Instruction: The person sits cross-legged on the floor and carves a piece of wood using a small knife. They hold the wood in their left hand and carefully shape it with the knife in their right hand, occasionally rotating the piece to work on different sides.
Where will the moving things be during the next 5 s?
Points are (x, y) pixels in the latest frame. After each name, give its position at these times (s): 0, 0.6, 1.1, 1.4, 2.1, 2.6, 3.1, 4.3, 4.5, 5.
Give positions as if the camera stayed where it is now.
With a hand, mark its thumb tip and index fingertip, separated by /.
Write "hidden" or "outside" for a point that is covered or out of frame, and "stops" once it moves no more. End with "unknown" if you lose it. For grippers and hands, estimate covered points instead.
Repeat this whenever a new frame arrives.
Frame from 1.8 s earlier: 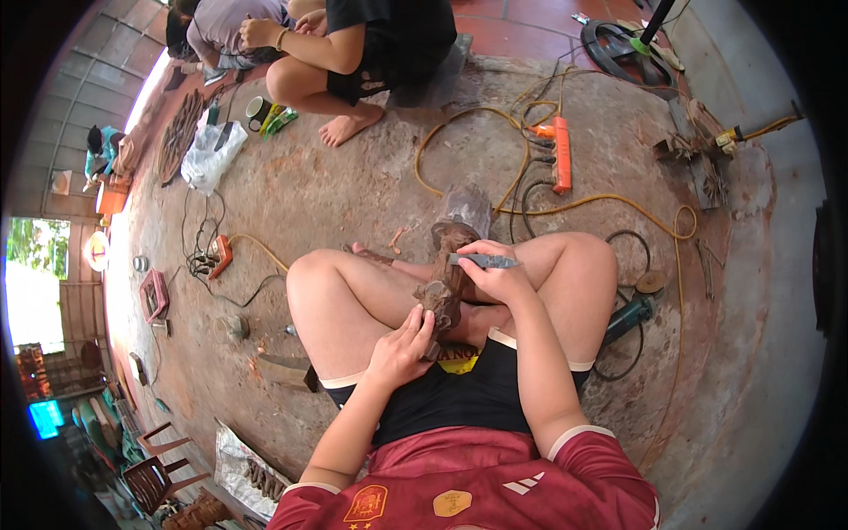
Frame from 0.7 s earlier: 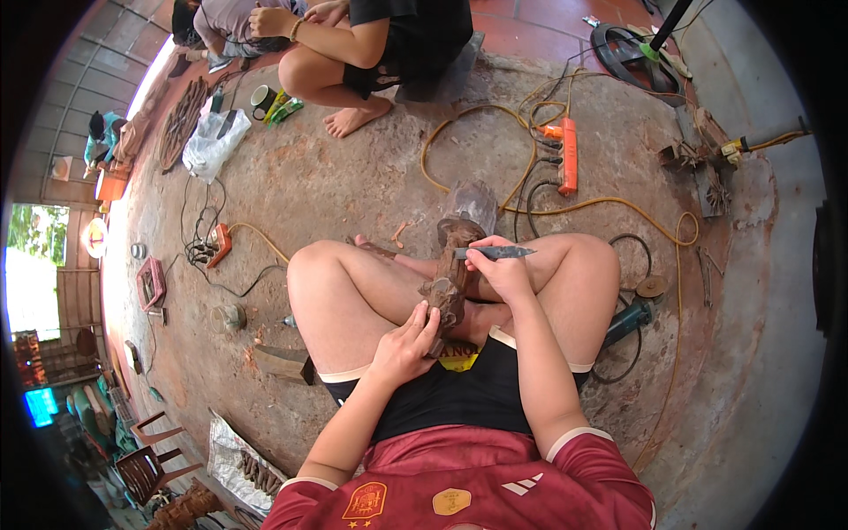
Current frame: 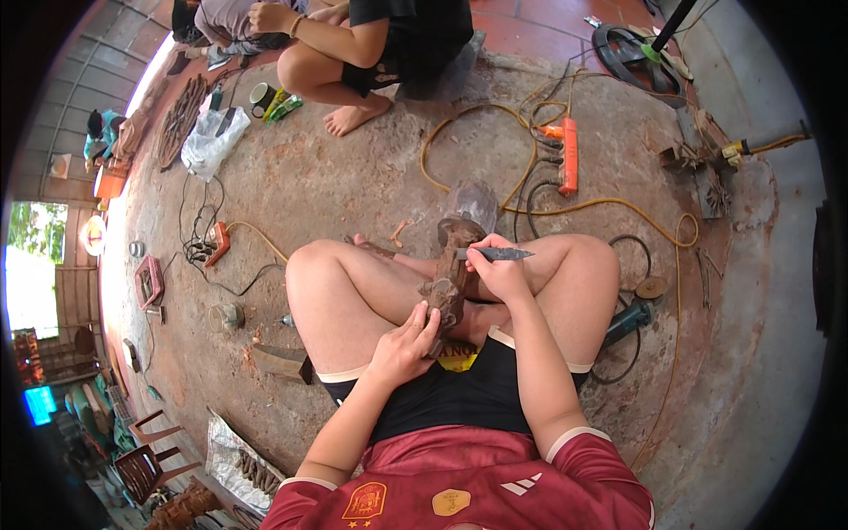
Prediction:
small flat steel carving knife: (496, 253) (492, 246) (495, 246) (493, 259) (498, 265) (494, 270) (497, 265) (537, 231) (539, 230) (516, 231)
right hand: (468, 248)/(471, 252) (470, 242)/(472, 244) (473, 242)/(475, 244) (467, 248)/(470, 254) (475, 250)/(477, 255) (468, 255)/(472, 260) (469, 251)/(473, 256) (535, 226)/(526, 223) (546, 221)/(534, 226) (525, 222)/(517, 239)

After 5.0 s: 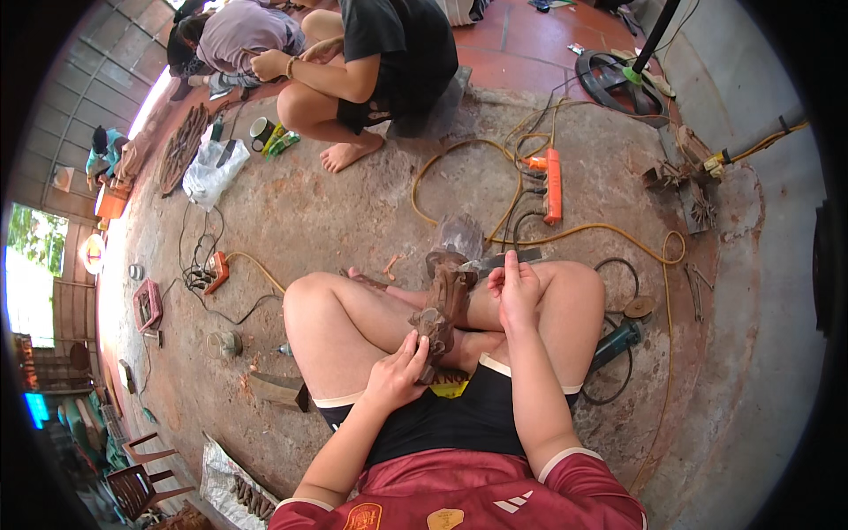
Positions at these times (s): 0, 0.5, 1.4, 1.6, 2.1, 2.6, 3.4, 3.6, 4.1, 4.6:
small flat steel carving knife: (502, 261) (487, 275) (475, 286) (473, 291) (480, 284) (485, 289) (479, 264) (471, 255) (465, 247) (466, 259)
right hand: (510, 252)/(503, 268) (479, 268)/(479, 261) (459, 284)/(459, 275) (455, 285)/(458, 281) (460, 276)/(467, 280) (465, 279)/(465, 270) (460, 271)/(461, 265) (458, 266)/(465, 270) stops

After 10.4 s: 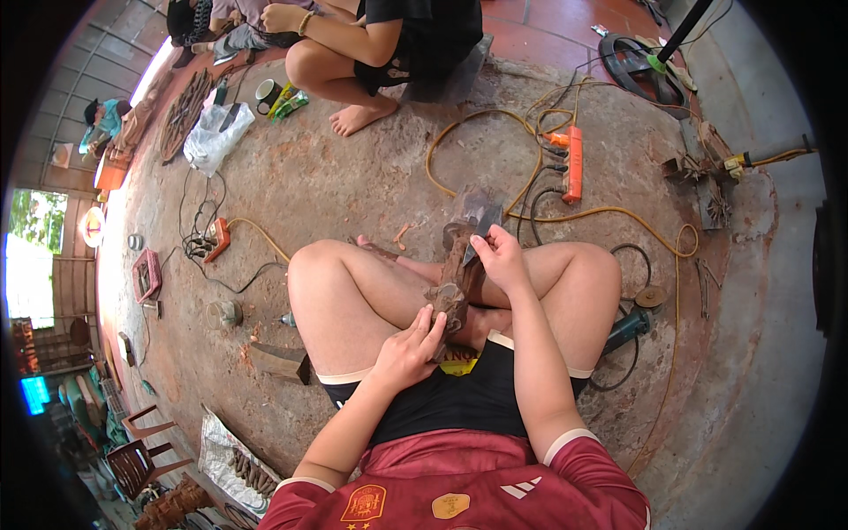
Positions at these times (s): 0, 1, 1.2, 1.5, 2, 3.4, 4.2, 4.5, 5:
small flat steel carving knife: (482, 235) (481, 234) (480, 232) (477, 236) (482, 232) (481, 230) (496, 256) (494, 272) (495, 266)
right hand: (471, 236)/(483, 249) (472, 237)/(479, 248) (470, 237)/(478, 250) (469, 237)/(475, 250) (472, 236)/(481, 250) (470, 234)/(478, 246) (472, 250)/(478, 256) stops

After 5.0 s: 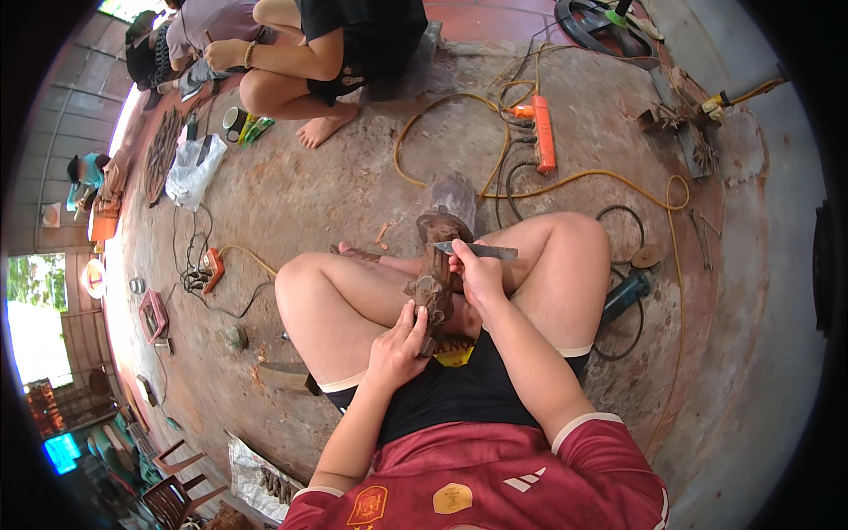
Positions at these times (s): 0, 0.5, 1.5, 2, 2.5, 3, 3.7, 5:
small flat steel carving knife: (477, 250) (481, 245) (469, 237) (453, 223) (436, 208) (477, 216) (457, 245) (450, 238)
left hand: (423, 350)/(422, 306) (422, 350)/(423, 307) (421, 349)/(419, 304) (421, 351)/(420, 306) (420, 355)/(422, 308) (420, 353)/(419, 307) (426, 346)/(406, 299) (420, 342)/(398, 295)
right hand: (455, 240)/(461, 249) (459, 235)/(463, 245) (453, 237)/(460, 236) (441, 232)/(455, 236) (433, 227)/(446, 227) (451, 221)/(457, 229) (435, 237)/(440, 244) (427, 244)/(428, 237)

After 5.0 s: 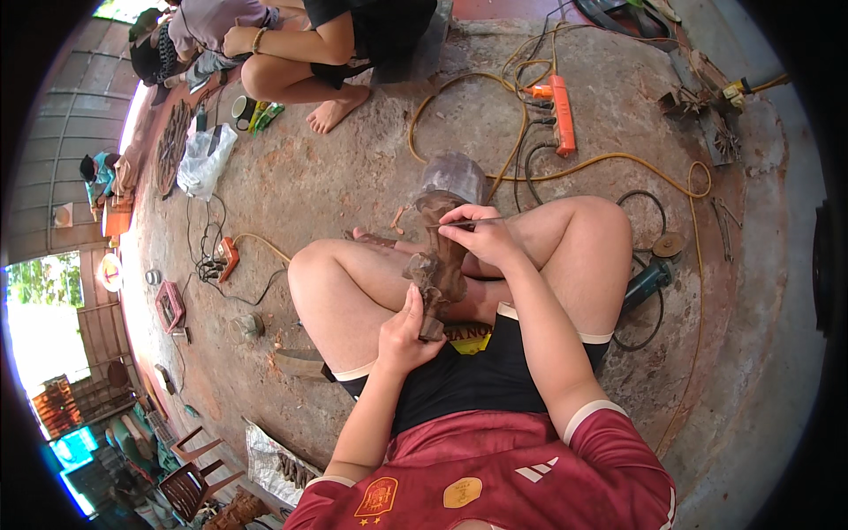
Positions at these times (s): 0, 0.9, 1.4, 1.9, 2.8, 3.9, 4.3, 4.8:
small flat steel carving knife: (466, 223) (479, 221) (485, 218) (481, 234) (477, 246) (463, 230) (466, 245) (466, 246)
right hand: (443, 229)/(444, 222) (451, 225)/(454, 222) (453, 227)/(455, 226) (452, 232)/(464, 229) (449, 239)/(463, 236) (441, 230)/(445, 225) (442, 242)/(442, 237) (443, 244)/(443, 238)

